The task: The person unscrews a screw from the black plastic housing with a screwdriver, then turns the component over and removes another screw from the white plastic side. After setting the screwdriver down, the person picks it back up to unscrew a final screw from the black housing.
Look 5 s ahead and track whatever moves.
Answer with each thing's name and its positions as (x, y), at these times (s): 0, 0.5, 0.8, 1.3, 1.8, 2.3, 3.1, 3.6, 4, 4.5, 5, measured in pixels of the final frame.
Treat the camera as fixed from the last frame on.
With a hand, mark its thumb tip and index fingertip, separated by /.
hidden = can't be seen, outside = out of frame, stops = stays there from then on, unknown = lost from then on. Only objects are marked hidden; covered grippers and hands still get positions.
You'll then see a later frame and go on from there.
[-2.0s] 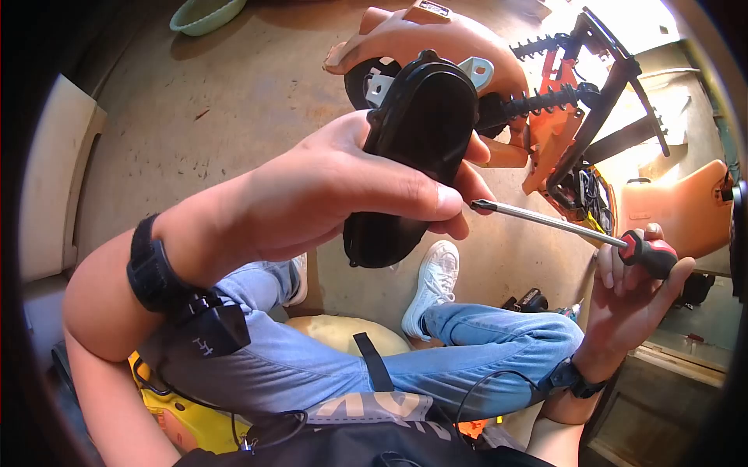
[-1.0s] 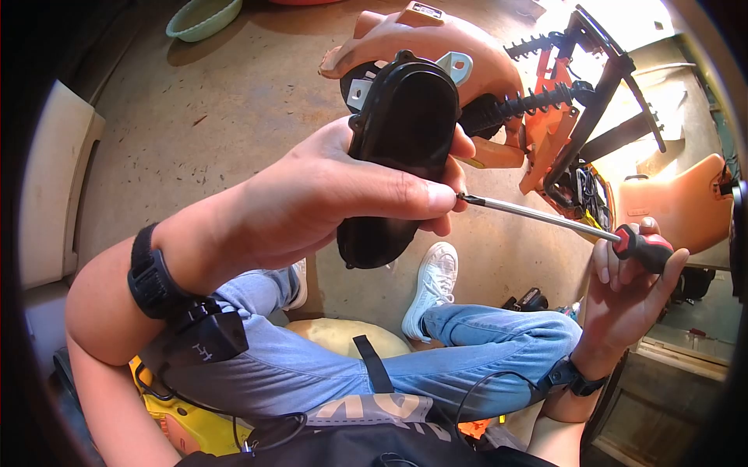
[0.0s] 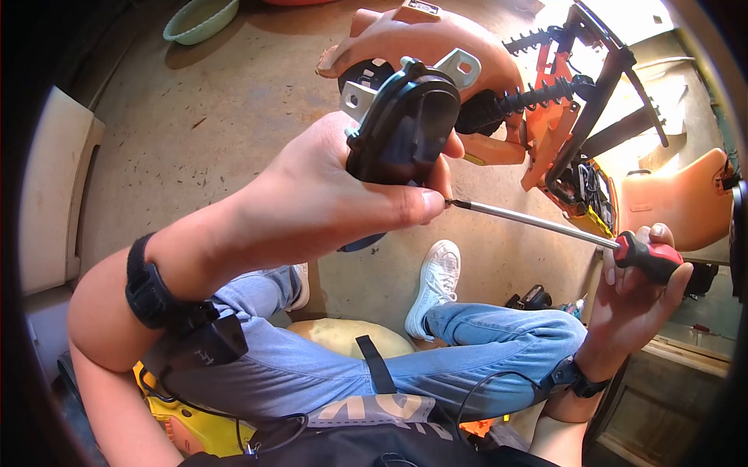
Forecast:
black oval housing with metal bracket: (401, 140) (397, 118) (392, 114) (403, 120) (410, 123) (409, 123) (399, 120) (393, 122) (389, 122) (385, 121) (383, 120)
red and black screwdriver: (603, 242) (588, 228) (584, 226) (591, 230) (587, 228) (581, 227) (566, 214) (559, 214) (553, 212) (548, 213) (544, 213)
small dark screw: (448, 202) (437, 178) (432, 173) (416, 155) (408, 138) (407, 144) (401, 136) (398, 141) (394, 138) (388, 136) (383, 133)
left hand: (438, 215)/(450, 154) (426, 189)/(434, 134) (421, 177)/(434, 139) (435, 183)/(437, 136) (454, 185)/(441, 143) (455, 190)/(444, 152) (441, 178)/(428, 138) (437, 176)/(423, 138) (432, 172)/(417, 137) (429, 174)/(414, 140) (427, 173)/(408, 146)
right hand: (693, 266)/(654, 223) (683, 269)/(652, 219) (677, 269)/(644, 223) (683, 287)/(651, 223) (676, 303)/(645, 231) (672, 306)/(641, 230) (659, 270)/(640, 207) (669, 274)/(637, 200) (669, 267)/(636, 196) (657, 273)/(631, 197) (651, 280)/(627, 194)

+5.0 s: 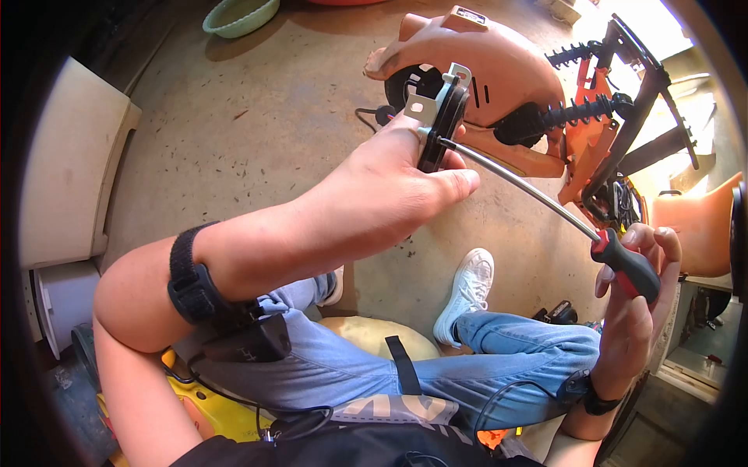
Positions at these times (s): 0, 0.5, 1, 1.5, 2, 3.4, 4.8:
right hand: (676, 298)/(660, 216) (672, 297)/(658, 218) (667, 300)/(655, 218) (666, 293)/(656, 220) (666, 296)/(654, 227) (661, 293)/(644, 221) (670, 284)/(630, 245)

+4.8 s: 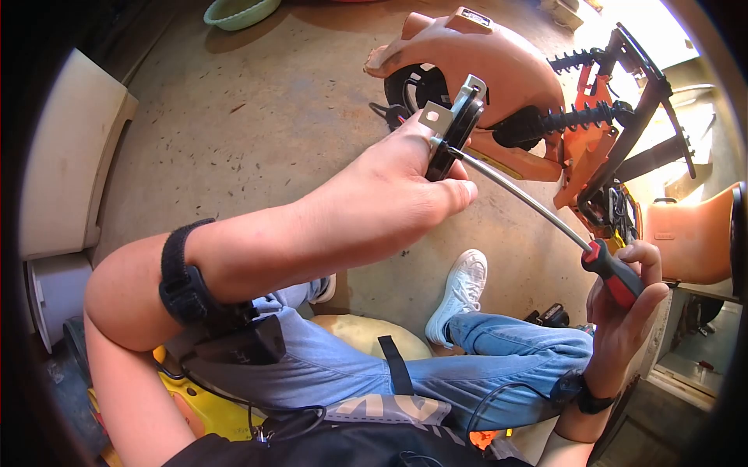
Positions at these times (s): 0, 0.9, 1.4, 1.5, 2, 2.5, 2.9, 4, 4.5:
black oval housing with metal bracket: (456, 137) (454, 136) (453, 133) (455, 134) (450, 138) (449, 140) (448, 136) (359, 195) (359, 197)
red and black screwdriver: (576, 238) (559, 252) (562, 253) (560, 256) (554, 257) (551, 258) (551, 257) (421, 240) (420, 242)
left hand: (486, 194)/(461, 165) (475, 193)/(466, 174) (470, 183)/(463, 157) (469, 180)/(457, 157) (465, 191)/(461, 155) (465, 192)/(458, 156) (466, 187)/(458, 149) (410, 157)/(404, 159) (408, 155)/(400, 141)
right hand: (666, 291)/(628, 251) (592, 326)/(610, 260) (596, 318)/(598, 258) (590, 319)/(600, 267) (571, 310)/(594, 254) (574, 311)/(583, 254) (579, 307)/(583, 251) (428, 241)/(430, 232) (426, 245)/(428, 236)

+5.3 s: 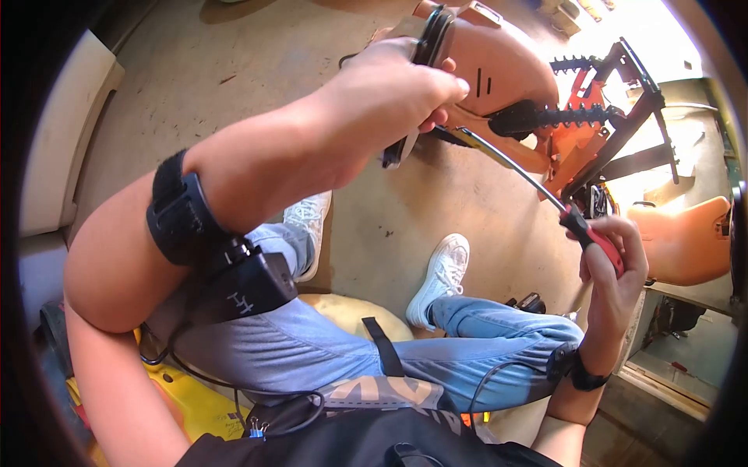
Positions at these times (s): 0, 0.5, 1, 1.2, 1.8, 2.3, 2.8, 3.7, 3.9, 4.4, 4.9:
black oval housing with metal bracket: (418, 79) (467, 94) (477, 101) (477, 100) (462, 97) (459, 99) (457, 100) (460, 86) (460, 86) (466, 96) (476, 106)
red and black screwdriver: (555, 202) (596, 231) (598, 235) (597, 234) (586, 230) (587, 227) (587, 223) (587, 220) (586, 217) (600, 219) (575, 244)
small dark screw: (460, 128) (505, 132) (518, 138) (518, 139) (502, 130) (501, 122) (501, 116) (509, 113) (509, 112) (506, 99) (452, 152)
left hand: (474, 89)/(460, 83) (524, 102)/(516, 99) (532, 123)/(523, 106) (539, 128)/(524, 106) (517, 97)/(510, 86) (514, 100)/(505, 87) (509, 97)/(500, 85) (519, 103)/(502, 76) (519, 104)/(501, 77) (506, 61)/(502, 80) (524, 49)/(517, 83)
right hand: (591, 247)/(594, 226) (643, 278)/(633, 248) (645, 279)/(634, 250) (643, 280)/(632, 249) (632, 280)/(626, 252) (630, 278)/(625, 250) (633, 275)/(626, 248) (627, 271)/(628, 247) (628, 270)/(623, 247) (643, 277)/(633, 247) (631, 288)/(619, 259)

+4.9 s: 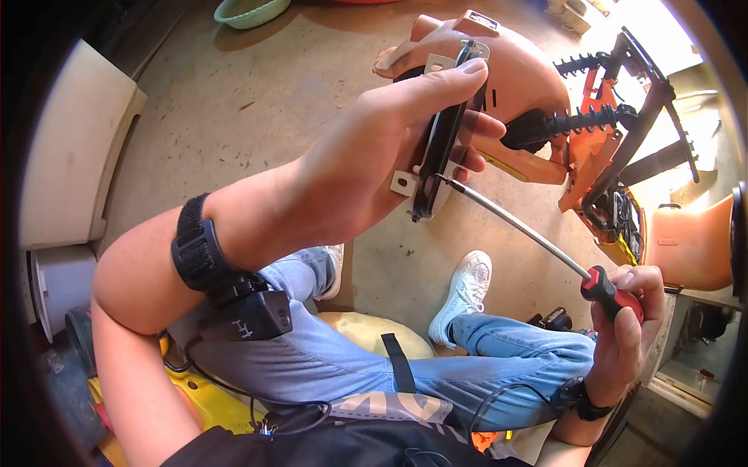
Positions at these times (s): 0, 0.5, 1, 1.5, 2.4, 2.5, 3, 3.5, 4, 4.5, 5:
red and black screwdriver: (574, 265) (567, 265) (559, 262) (567, 246) (561, 239) stops
left hand: (480, 65)/(494, 99) (490, 75)/(499, 115) (493, 107)/(499, 142) (486, 113)/(487, 122) (477, 110)/(481, 114) (479, 113)/(483, 117) (482, 113)/(484, 118) (482, 115)/(483, 121) (482, 117)/(482, 123) (479, 120)/(482, 128) (482, 119)/(482, 130)
right hand: (632, 313)/(624, 278) (626, 312)/(620, 279) (616, 315)/(615, 271) (657, 288)/(629, 240) (644, 279)/(633, 229) (643, 279)/(626, 238) (649, 274)/(623, 238) (645, 275)/(621, 237) (637, 274)/(616, 238) (643, 275)/(619, 236) (646, 274)/(619, 238)

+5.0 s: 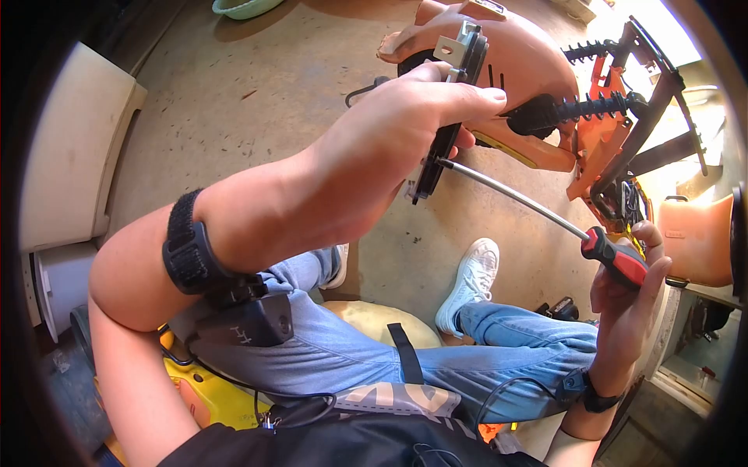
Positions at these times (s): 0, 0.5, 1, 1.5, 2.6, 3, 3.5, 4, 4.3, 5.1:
black oval housing with metal bracket: (450, 119) (447, 119) (447, 120) (448, 122) (443, 125) (438, 123) (445, 114) (449, 101) (442, 96) (528, 135)
red and black screwdriver: (574, 230) (572, 230) (572, 230) (572, 233) (567, 232) (562, 239) (562, 242) (563, 242) (612, 259) (589, 461)
small dark screw: (439, 160) (436, 160) (436, 159) (438, 161) (432, 159) (425, 157) (422, 161) (431, 161) hidden hidden
left hand: (497, 95)/(495, 109) (491, 95)/(490, 108) (494, 95)/(493, 107) (493, 96)/(493, 108) (493, 96)/(493, 108) (482, 98)/(485, 108) (490, 102)/(489, 99) (476, 120)/(471, 80) (469, 94)/(468, 69) (542, 56)/(561, 125)
right hand: (661, 264)/(633, 227) (648, 269)/(627, 222) (654, 271)/(629, 224) (657, 272)/(628, 227) (655, 275)/(622, 236) (619, 294)/(602, 252) (629, 290)/(598, 254) (629, 291)/(601, 256) (656, 331)/(663, 263) (595, 431)/(623, 418)

